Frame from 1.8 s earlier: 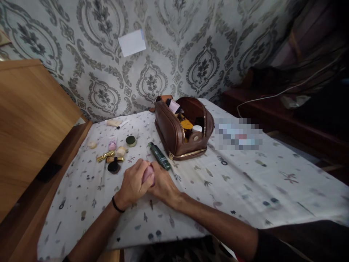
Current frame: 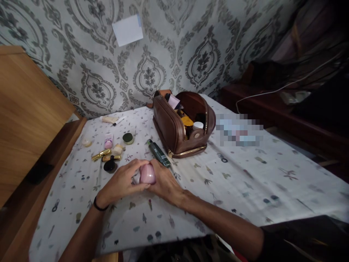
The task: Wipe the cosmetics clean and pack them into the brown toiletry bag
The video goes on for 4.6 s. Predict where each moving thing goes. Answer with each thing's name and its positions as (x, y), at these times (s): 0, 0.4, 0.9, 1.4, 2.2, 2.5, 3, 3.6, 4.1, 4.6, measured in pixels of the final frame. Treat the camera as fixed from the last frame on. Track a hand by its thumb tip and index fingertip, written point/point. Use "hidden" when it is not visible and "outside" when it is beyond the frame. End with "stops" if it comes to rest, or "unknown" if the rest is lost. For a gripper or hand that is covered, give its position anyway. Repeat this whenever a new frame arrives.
pink round jar: (147, 174) (147, 173) (148, 172) (148, 172) (149, 174) (148, 173) (149, 174) (148, 175) (151, 162) (149, 170)
white wipe: (136, 178) (135, 175) (136, 174) (137, 175) (138, 175) (137, 176) (138, 175) (138, 176) (135, 164) (137, 165)
left hand: (148, 183)/(148, 162) (145, 173)/(143, 170) (149, 176)/(146, 167) (148, 182)/(145, 155) (149, 180)/(145, 170) (147, 181)/(145, 167) (148, 182)/(147, 169) (150, 183)/(152, 164) (138, 165)/(137, 147) (143, 171)/(146, 156)
right hand: (143, 184)/(147, 170) (146, 180)/(148, 169) (147, 180)/(148, 168) (145, 182)/(149, 169) (148, 182)/(149, 170) (147, 183)/(149, 170) (146, 184)/(149, 170) (144, 189)/(147, 170) (147, 166)/(146, 162) (154, 168)/(143, 174)

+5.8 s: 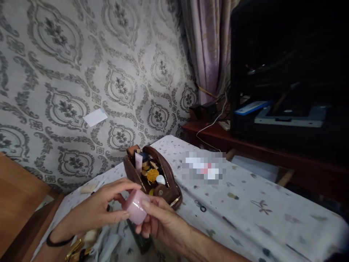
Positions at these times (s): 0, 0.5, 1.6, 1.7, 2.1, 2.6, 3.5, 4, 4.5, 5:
pink round jar: (137, 207) (135, 189) (146, 162) (146, 163) (147, 165) (148, 164) (145, 166) stops
dark green spray bottle: (140, 236) (140, 236) (140, 236) (140, 236) (140, 236) (140, 236) (140, 236) (140, 236) (130, 221) (123, 255)
left hand: (128, 212)/(141, 189) (129, 190)/(136, 174) (145, 165)/(150, 157) (146, 166)/(151, 158) (147, 169)/(148, 163) (145, 169)/(148, 162) (114, 222)/(118, 220) (99, 216)/(103, 214) (130, 207)/(129, 209) (112, 226)/(113, 216)
right hand: (142, 201)/(130, 208) (141, 211)/(137, 185) (136, 222)/(142, 185) (135, 222)/(142, 185) (136, 222)/(142, 185) (135, 223)/(142, 185) (137, 249)/(126, 219) (128, 261)/(116, 261) (125, 253)/(118, 259) outside/(123, 242)

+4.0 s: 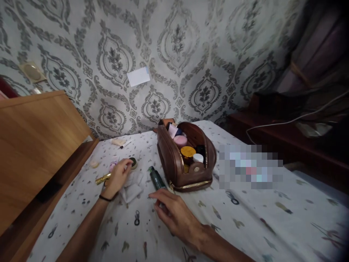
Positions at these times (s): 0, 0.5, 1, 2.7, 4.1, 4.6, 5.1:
white wipe: (131, 191) (131, 191) (131, 191) (131, 202) (130, 189) hidden hidden
dark green spray bottle: (158, 181) (156, 179) (153, 199) (147, 198) (144, 197) (143, 201) (134, 200)
left hand: (131, 164)/(134, 165) (157, 169)/(155, 170) (147, 176)/(146, 169) (127, 193)/(127, 187) (131, 184)/(128, 184) unknown
right hand: (157, 205)/(147, 200) (155, 198)/(148, 199) (151, 207)/(151, 190) (160, 201)/(153, 192) (149, 219)/(137, 202) (145, 215)/(142, 189) (145, 219)/(149, 215)

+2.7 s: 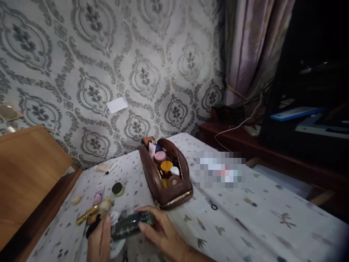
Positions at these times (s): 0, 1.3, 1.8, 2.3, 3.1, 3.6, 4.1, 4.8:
white wipe: (116, 237) (115, 219) hidden hidden (122, 225) (129, 221) (126, 238) (131, 229)
dark green spray bottle: (130, 226) (127, 226) (124, 230) (117, 232) (116, 226) (119, 226) (120, 222) (119, 220)
left hand: (110, 225)/(111, 218) (114, 213)/(111, 214) unknown
right hand: (139, 224)/(135, 216) (135, 251)/(120, 233) (127, 246)/(124, 216) (129, 252)/(134, 246) (121, 256)/(131, 256) outside/(132, 248) (126, 241)/(139, 240) (125, 251)/(134, 234)

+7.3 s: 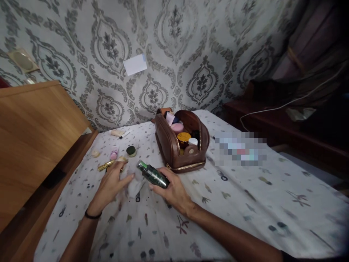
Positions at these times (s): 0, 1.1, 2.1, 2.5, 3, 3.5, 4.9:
dark green spray bottle: (153, 175) (156, 132) (178, 118) (176, 125) (175, 133) (176, 133) (173, 130)
left hand: (133, 173)/(131, 164) (142, 120)/(141, 116) (179, 104)/(175, 106) (177, 116)/(178, 115) (173, 125)/(172, 124) (175, 124)/(177, 121) (141, 153)/(140, 146)
right hand: (149, 185)/(153, 177) (163, 164)/(160, 173) (162, 170)/(160, 174) (164, 171)/(160, 174) (164, 171)/(160, 175) (165, 170)/(160, 174) (152, 169)/(152, 176)

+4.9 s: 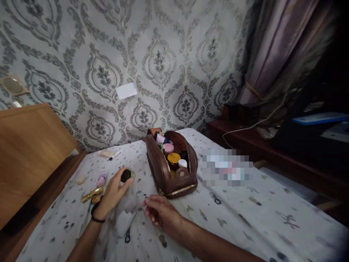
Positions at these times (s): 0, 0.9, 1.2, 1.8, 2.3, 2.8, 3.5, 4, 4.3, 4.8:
white wipe: (125, 222) (130, 212) (129, 217) (136, 192) (135, 190) (133, 194) (128, 203) (125, 209) (128, 207) (128, 193)
small jar with dark green lid: (127, 176) (140, 191) (140, 192) (137, 213) (137, 211) (136, 211) (141, 205) (138, 208) (140, 205) (142, 201)
left hand: (130, 178)/(129, 170) (139, 215)/(134, 199) (125, 226)/(129, 211) (133, 195)/(130, 187) (132, 191)/(129, 185) (135, 192)/(140, 192) unknown
right hand: (142, 197)/(143, 205) (143, 189)/(141, 191) (143, 190)/(143, 192) (130, 231)/(137, 209) (128, 228)/(134, 204) (133, 219)/(133, 202) (138, 216)/(135, 195) (130, 224)/(134, 196) (136, 217)/(136, 193) (141, 209)/(137, 191)

